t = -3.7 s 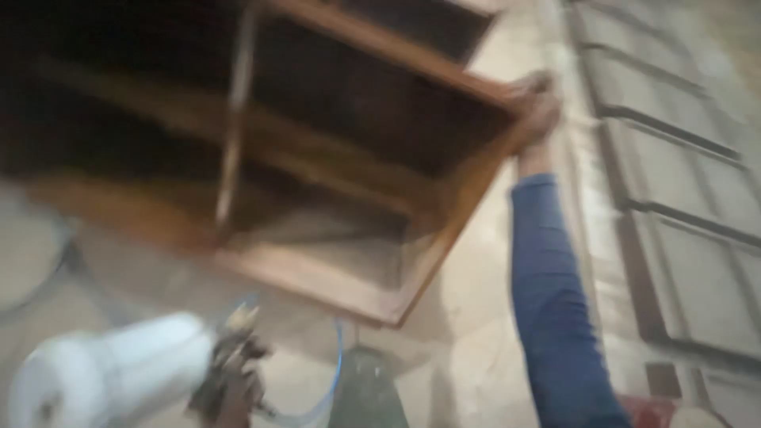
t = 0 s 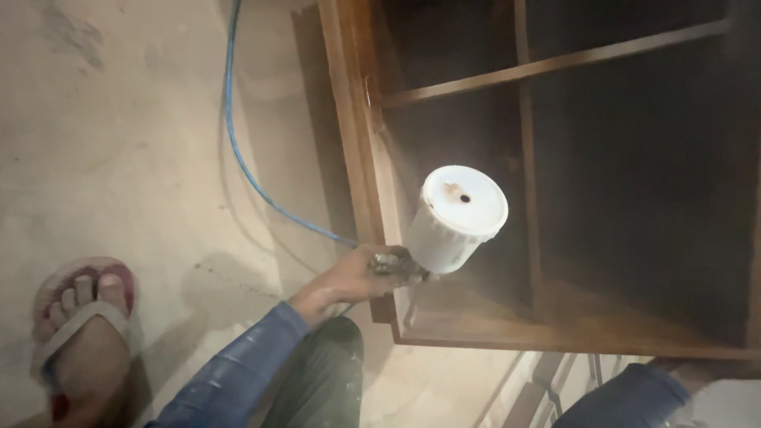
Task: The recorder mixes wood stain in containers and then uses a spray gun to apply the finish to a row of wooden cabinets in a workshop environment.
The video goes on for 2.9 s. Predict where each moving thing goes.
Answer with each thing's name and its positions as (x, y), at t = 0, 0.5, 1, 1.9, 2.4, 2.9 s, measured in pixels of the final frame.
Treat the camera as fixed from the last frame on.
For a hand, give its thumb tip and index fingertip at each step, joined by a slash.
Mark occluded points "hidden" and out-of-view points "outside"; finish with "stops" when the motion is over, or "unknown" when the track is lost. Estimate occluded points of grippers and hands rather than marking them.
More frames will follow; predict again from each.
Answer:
spray gun with white cup: (438, 235) (417, 176) (481, 179) (464, 185) (463, 221) (461, 272)
open wooden cabinet with shelf: hidden hidden (572, 189) (606, 196) (596, 241) (614, 262)
left hand: (413, 279)/(416, 260) (411, 224)/(403, 209) (453, 233)/(445, 207) (448, 237)/(440, 211) (441, 275)/(438, 253) (435, 311)/(433, 289)

